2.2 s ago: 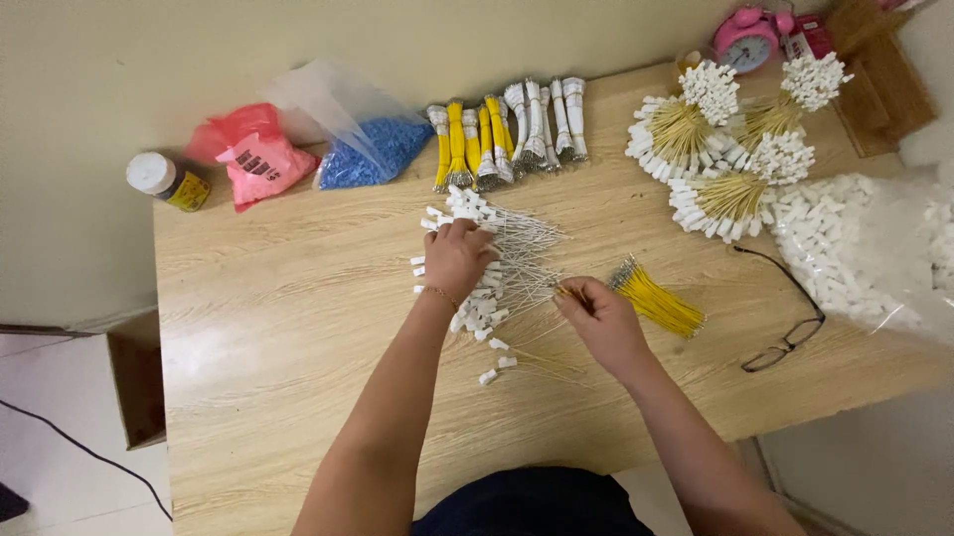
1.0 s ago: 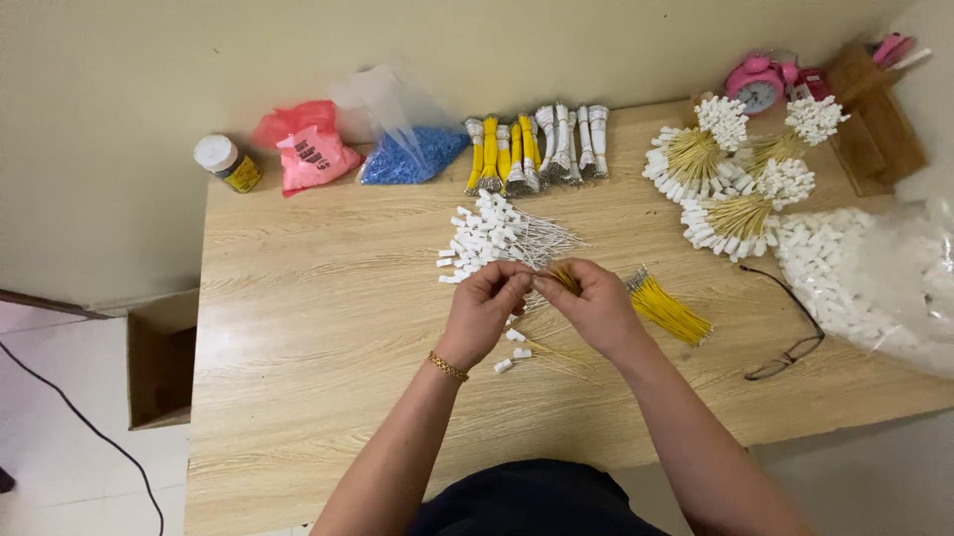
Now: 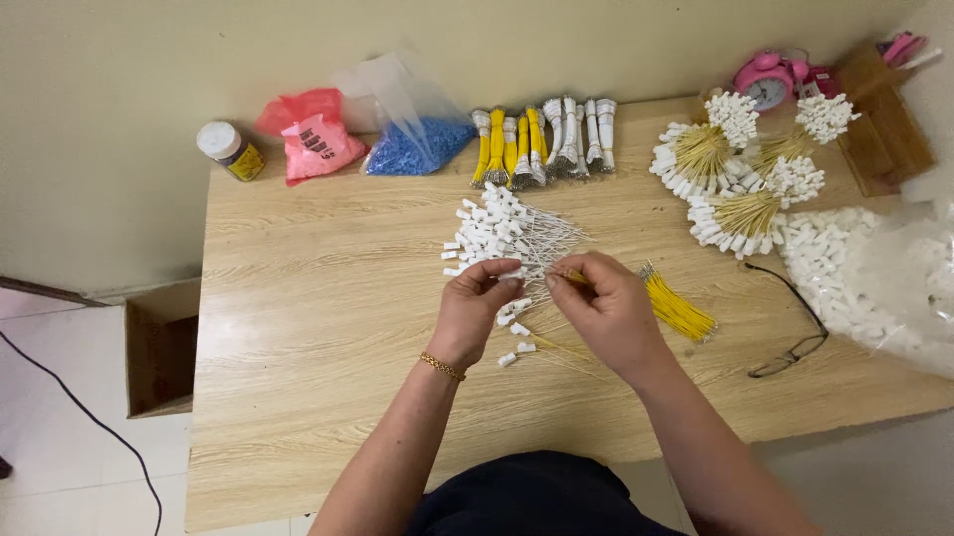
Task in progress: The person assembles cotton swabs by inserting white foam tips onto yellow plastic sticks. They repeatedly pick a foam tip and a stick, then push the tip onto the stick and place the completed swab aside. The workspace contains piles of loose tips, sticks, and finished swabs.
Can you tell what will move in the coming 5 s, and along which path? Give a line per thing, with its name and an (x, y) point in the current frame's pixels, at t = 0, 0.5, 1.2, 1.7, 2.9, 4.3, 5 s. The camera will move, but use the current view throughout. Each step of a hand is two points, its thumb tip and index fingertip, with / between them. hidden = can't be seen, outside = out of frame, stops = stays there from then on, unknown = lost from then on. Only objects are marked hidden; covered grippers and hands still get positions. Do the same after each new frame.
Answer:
small bunch of yellow sticks: (574, 277) (562, 274) (560, 281) (555, 285) (565, 313) (560, 293) (558, 294)
white tip with thin stem: (514, 274) (522, 277) (531, 283) (530, 289) hidden hidden hidden
left hand: (517, 282)/(516, 263) (513, 274)/(518, 261) (521, 282)/(526, 267) (523, 288)/(526, 275) (505, 318)/(505, 307) (519, 293)/(521, 290) (512, 292)/(520, 290)
right hand: (547, 282)/(549, 272) (547, 278)/(548, 269) (547, 290)/(543, 278) (545, 291)/(545, 283) (554, 318)/(552, 305) (537, 298)/(536, 293) (543, 303)/(546, 294)

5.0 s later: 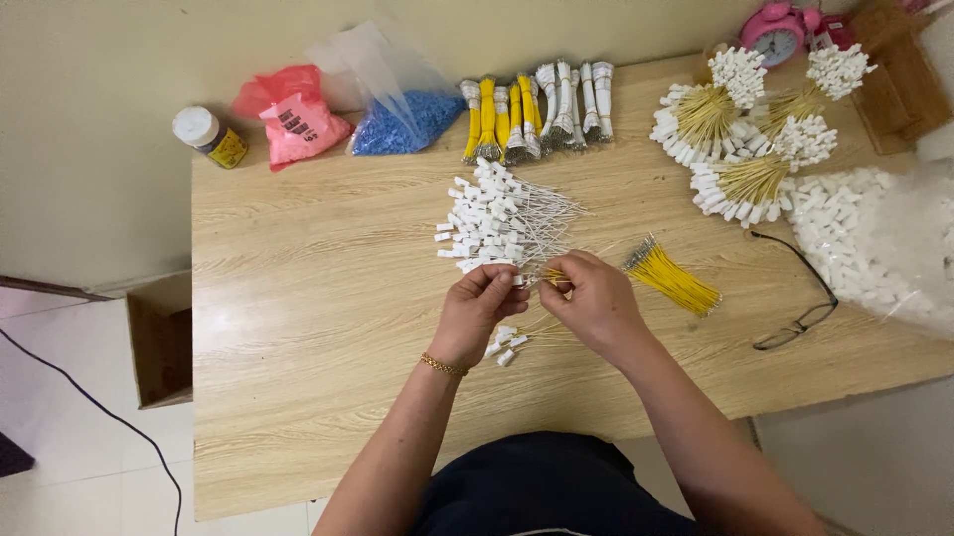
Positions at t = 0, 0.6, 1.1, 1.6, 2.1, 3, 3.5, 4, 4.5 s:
small bunch of yellow sticks: (555, 275) (553, 277) (552, 277) (550, 276) (560, 277) (553, 286) (544, 304) (566, 305) (578, 272)
white tip with thin stem: (519, 280) (521, 282) (519, 284) (522, 285) (519, 284) (524, 290) (524, 312) (515, 322) (515, 322)
left hand: (508, 275)/(516, 272) (511, 275)/(520, 274) (510, 277)/(517, 275) (515, 279)/(520, 278) (512, 277)/(519, 277) (517, 285)/(522, 282) (519, 308)/(520, 307) (511, 282)/(504, 267) (509, 280)/(507, 264)
right hand: (539, 286)/(543, 276) (539, 286)/(540, 278) (537, 285)/(537, 274) (540, 283)/(544, 277) (545, 286)/(548, 281) (539, 293)/(542, 288) (535, 313)/(541, 313) (558, 310)/(556, 307) (562, 278)/(562, 272)

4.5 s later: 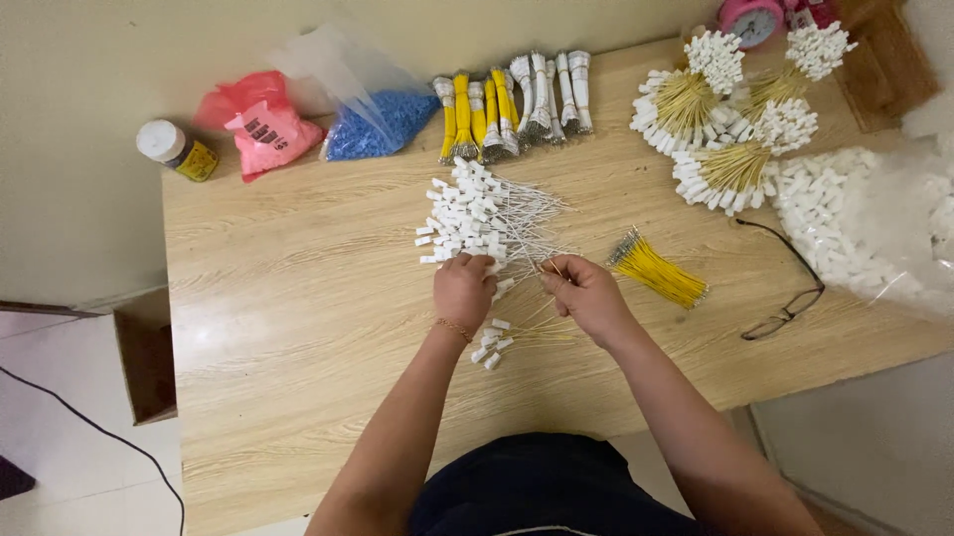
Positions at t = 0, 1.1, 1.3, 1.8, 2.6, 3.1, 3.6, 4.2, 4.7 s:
small bunch of yellow sticks: (559, 271) (528, 275) (531, 277) (543, 276) (592, 267) (556, 282) (537, 299) (575, 258) (577, 263)
white tip with thin stem: hidden (506, 280) (508, 283) (516, 275) (545, 274) (527, 290) (518, 313) hidden hidden
left hand: (493, 280)/(490, 263) (499, 275)/(508, 272) (502, 278)/(509, 277) (507, 276)/(511, 272) (535, 281)/(537, 263) (522, 295)/(522, 279) (512, 317)/(513, 305) (507, 302)/(500, 289) (506, 288)/(503, 281)
right hand: (543, 278)/(543, 271) (514, 286)/(516, 280) (515, 288)/(518, 279) (525, 281)/(528, 278) (576, 275)/(579, 266) (546, 290)/(544, 289) (528, 307)/(533, 307) (567, 264)/(563, 257) (559, 270)/(558, 264)

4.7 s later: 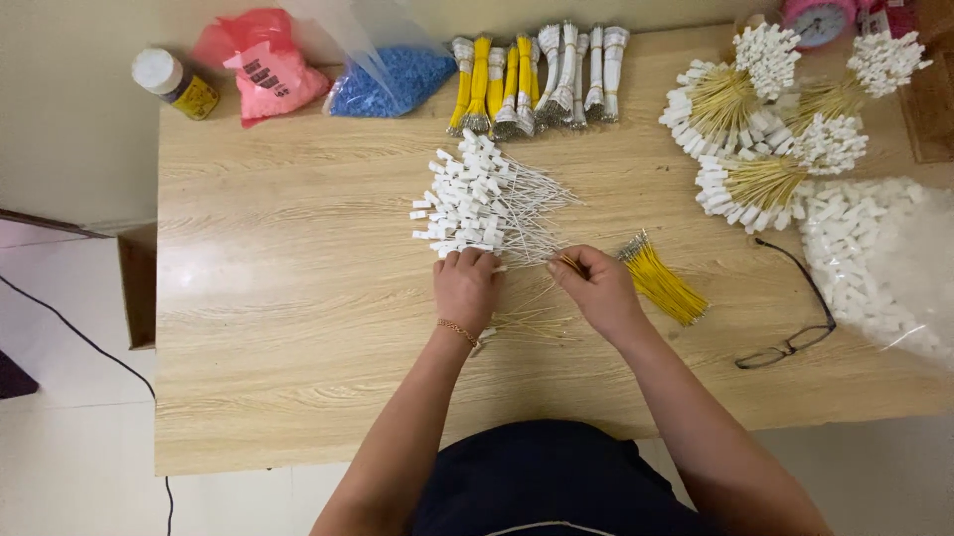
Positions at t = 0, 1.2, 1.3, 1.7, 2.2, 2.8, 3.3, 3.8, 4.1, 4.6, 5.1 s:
small bunch of yellow sticks: (571, 264) (538, 267) (546, 266) (529, 270) (520, 303) (532, 265) (528, 274) (531, 268) (541, 263) (542, 269) (546, 273)
white tip with thin stem: hidden (505, 271) (503, 271) (504, 278) (489, 311) hidden hidden hidden hidden hidden hidden
left hand: (498, 275)/(495, 267) (494, 269)/(505, 260) (492, 269)/(503, 260) (495, 275)/(502, 268) (485, 294)/(476, 281) (504, 274)/(503, 258) (503, 272)/(505, 267) (500, 268)/(501, 256) (497, 271)/(500, 258) (489, 264)/(503, 256) (488, 258)/(506, 266)
right hand: (551, 268)/(551, 261) (527, 276)/(521, 270) (531, 280)/(529, 273) (516, 281)/(520, 275) (517, 310)/(516, 310) (522, 270)/(519, 267) (521, 279)/(515, 274) (525, 276)/(522, 262) (524, 273)/(527, 266) (525, 273)/(528, 270) (530, 277)/(534, 271)

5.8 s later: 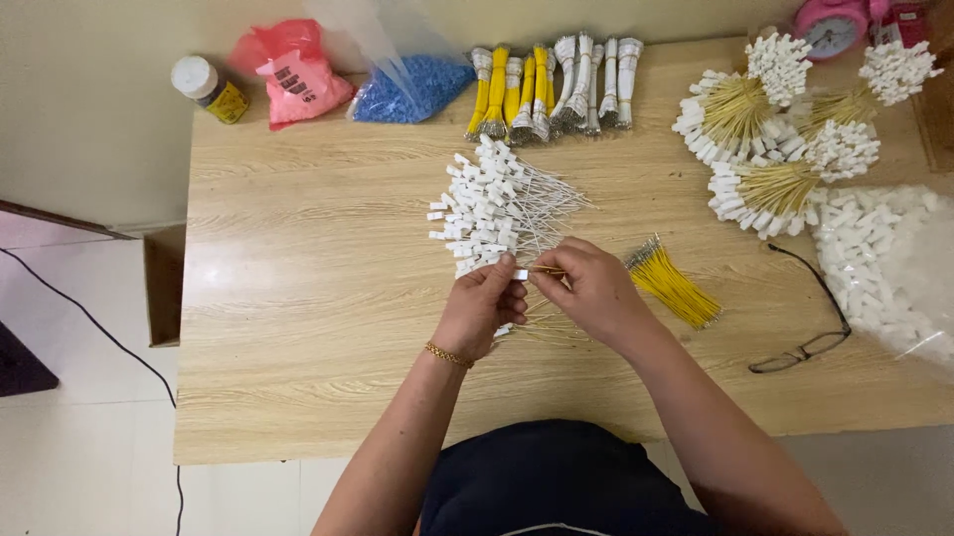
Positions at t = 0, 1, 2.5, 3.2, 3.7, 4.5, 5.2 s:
small bunch of yellow sticks: (549, 271) (535, 290) hidden hidden hidden hidden hidden
white tip with thin stem: (520, 274) (510, 293) (502, 310) hidden hidden hidden hidden
white tip with thin stem: hidden hidden hidden (461, 251) (504, 263) (509, 272) (517, 279)
left hand: (512, 254)/(522, 277) (504, 277)/(510, 297) (467, 263)/(463, 248) (465, 256)/(462, 239) (495, 267)/(494, 245) (499, 271)/(496, 250) (507, 279)/(505, 265)
right hand: (535, 277)/(539, 271) (523, 301)/(526, 299) (526, 311)/(525, 312) (531, 263)/(527, 257) (535, 270)/(533, 265) (536, 271)/(533, 271) (533, 277)/(532, 273)

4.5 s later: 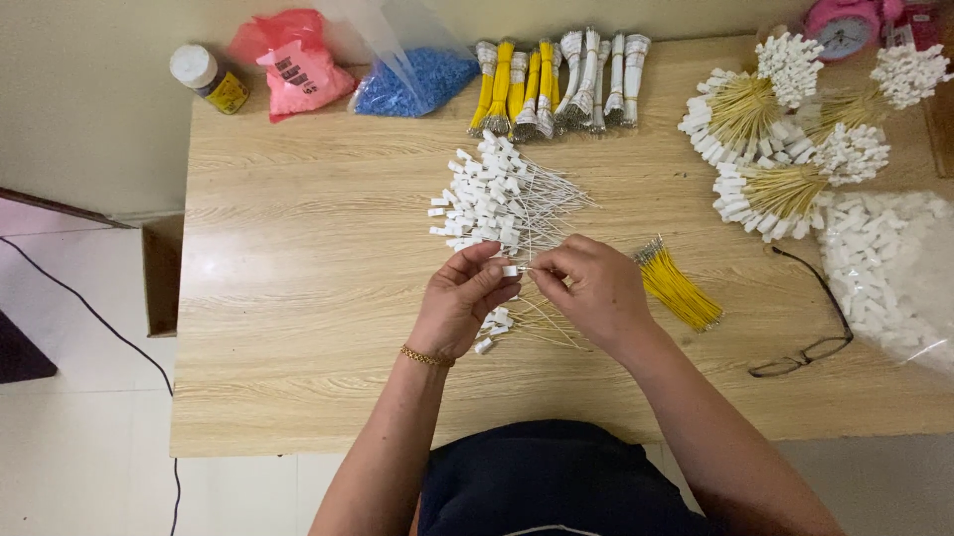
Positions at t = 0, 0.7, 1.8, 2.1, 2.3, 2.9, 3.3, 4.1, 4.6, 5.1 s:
white tip with thin stem: (510, 271) (517, 279) (505, 324) stops
white tip with thin stem: hidden hidden hidden hidden hidden (532, 239) (527, 252) (528, 250) (513, 252) (520, 269)
yellow stick: hidden hidden hidden hidden hidden (614, 235) (551, 250) (558, 249) (555, 252) (558, 262)
left hand: (500, 271)/(497, 249) (507, 278)/(505, 264) (513, 199)/(516, 198) (507, 195)/(509, 199) (508, 190)/(511, 187) (533, 243)/(538, 229) (522, 254)/(525, 254) (521, 249)/(523, 244) (516, 258)/(516, 241) (525, 274)/(529, 259)
right hand: (536, 272)/(534, 272) (534, 278)/(533, 273) (628, 284)/(633, 276) (646, 275)/(662, 269) (661, 267)/(670, 265) (614, 238)/(613, 231) (556, 250)/(549, 249) (544, 255)/(540, 247) (541, 257)/(545, 254) (545, 270)/(547, 263)

